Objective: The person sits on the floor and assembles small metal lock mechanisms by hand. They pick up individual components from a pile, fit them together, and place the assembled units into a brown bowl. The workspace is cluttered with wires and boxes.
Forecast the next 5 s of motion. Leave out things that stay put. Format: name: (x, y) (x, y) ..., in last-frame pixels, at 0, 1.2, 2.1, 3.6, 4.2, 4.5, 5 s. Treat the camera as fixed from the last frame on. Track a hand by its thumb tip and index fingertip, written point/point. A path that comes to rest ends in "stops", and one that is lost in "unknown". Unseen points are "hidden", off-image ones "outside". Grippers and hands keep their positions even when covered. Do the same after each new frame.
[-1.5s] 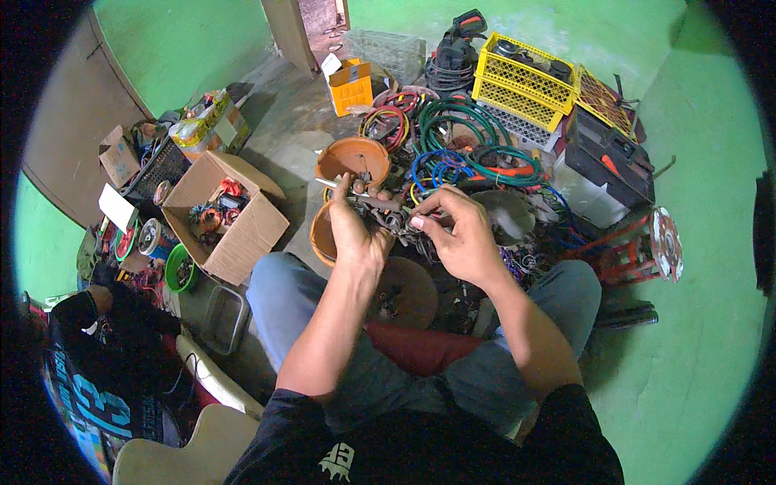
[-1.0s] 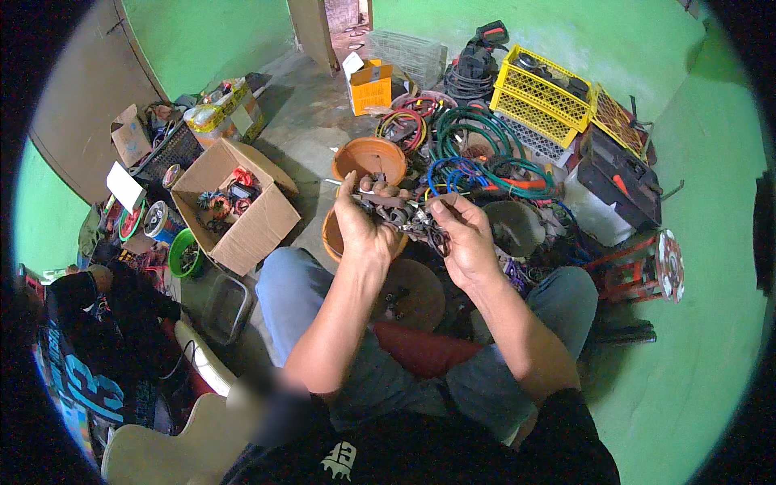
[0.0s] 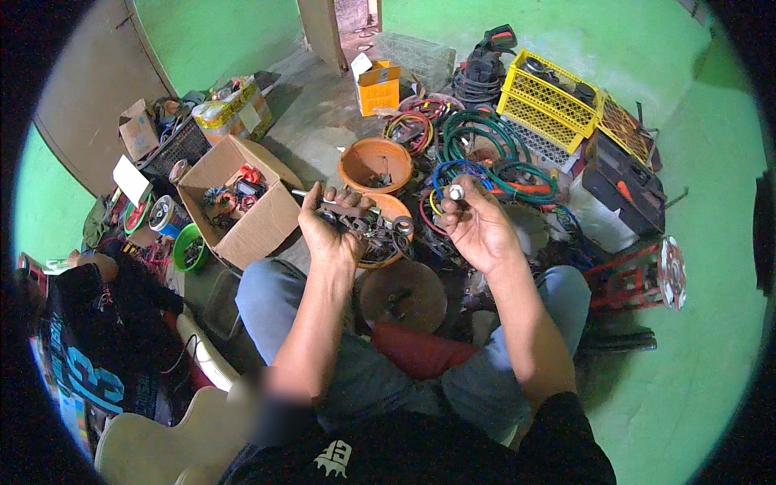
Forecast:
bunch of scrap metal parts: (361, 222) (342, 228) (382, 204) (391, 217) (392, 220) (392, 219) (394, 225)
left hand: (317, 183)/(327, 196) (299, 207)/(312, 210) (343, 183)/(363, 180) (349, 177)/(370, 184) (352, 179)/(370, 186) (353, 176)/(367, 183) (360, 177)/(371, 188)
right hand: (471, 182)/(462, 183) (403, 204)/(400, 205) (404, 236)/(400, 222) (415, 237)/(421, 229) (415, 229)/(417, 230) (420, 224)/(418, 228) (425, 219)/(418, 221)

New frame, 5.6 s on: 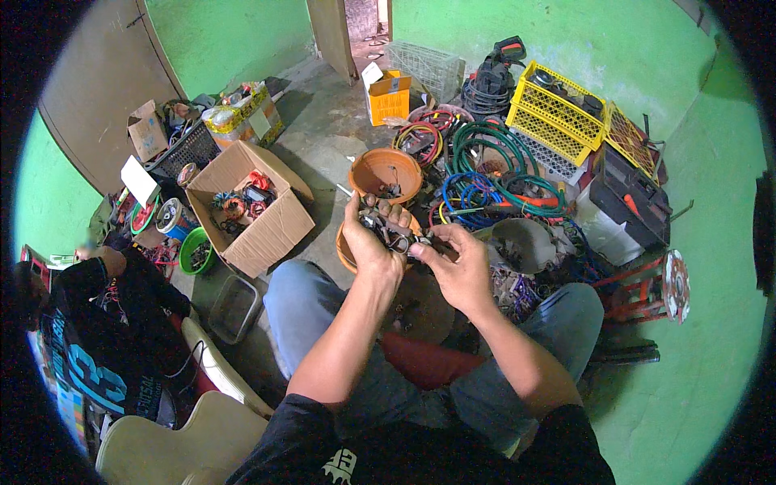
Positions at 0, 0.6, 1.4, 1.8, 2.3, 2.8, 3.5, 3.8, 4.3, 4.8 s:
bunch of scrap metal parts: (390, 232) (395, 232) (402, 242) (400, 243) (369, 239) (346, 246) (353, 246) (356, 241) (360, 239) (384, 227)
thin dark metal bolt: hidden hidden hidden hidden (461, 224) (431, 222) (411, 237) hidden hidden hidden
left hand: (355, 191)/(371, 205) (361, 189)/(377, 201) (368, 188)/(382, 202) (370, 188)/(382, 202) (331, 188)/(346, 199) (302, 206)/(319, 215) (306, 222)/(319, 225) (307, 219)/(322, 221) (317, 207)/(334, 212) (342, 204)/(354, 205)
right hand: (416, 247)/(429, 234) (429, 244)/(423, 236) (428, 245)/(424, 240) (442, 237)/(426, 239) (452, 227)/(448, 213) (421, 224)/(423, 206) (405, 236)/(411, 231) (395, 217)/(398, 217) (391, 249)/(390, 233) (417, 257)/(420, 228)

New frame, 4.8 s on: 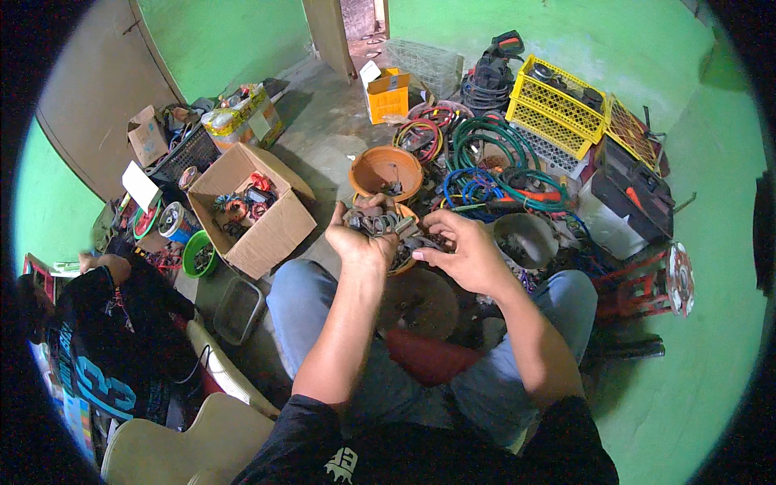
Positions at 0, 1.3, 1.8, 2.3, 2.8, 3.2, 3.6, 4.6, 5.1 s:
bunch of scrap metal parts: (386, 226) (340, 222) (344, 222) (362, 163) (361, 189) (369, 190) (370, 191) (365, 189) (384, 180)
round grey metal disc: hidden (512, 193) (478, 170) (421, 153) (407, 176) hidden hidden hidden hidden
left hand: (343, 203)/(355, 204) (303, 203)/(315, 209) (305, 198)/(317, 207) (333, 127)/(356, 135) (357, 156)/(375, 176) (372, 157)/(390, 177) (375, 153)/(388, 178) (367, 164)/(381, 175) (385, 144)/(396, 159)
right hand: (419, 255)/(421, 227) (518, 187)/(505, 179) (494, 160)/(479, 160) (426, 146)/(420, 146) (411, 165)/(406, 169) (396, 137)/(386, 153) (388, 144)/(381, 152) (408, 158)/(404, 165) (396, 149)/(390, 146)

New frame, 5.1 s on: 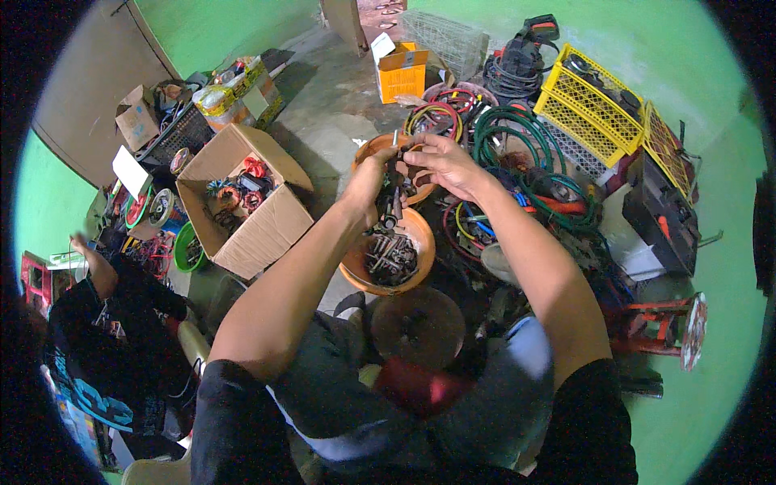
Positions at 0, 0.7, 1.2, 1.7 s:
bunch of scrap metal parts: (392, 192) (461, 212) (504, 236) (521, 251)
tiny metal piece: hidden (531, 180) (556, 252) hidden
left hand: (396, 145)/(408, 165) (456, 157)/(477, 171) (498, 188)/(511, 202) (503, 202)/(523, 210)
right hand: (410, 154)/(402, 147) (535, 166)/(528, 164) (558, 257)/(558, 250) (558, 251)/(555, 251)

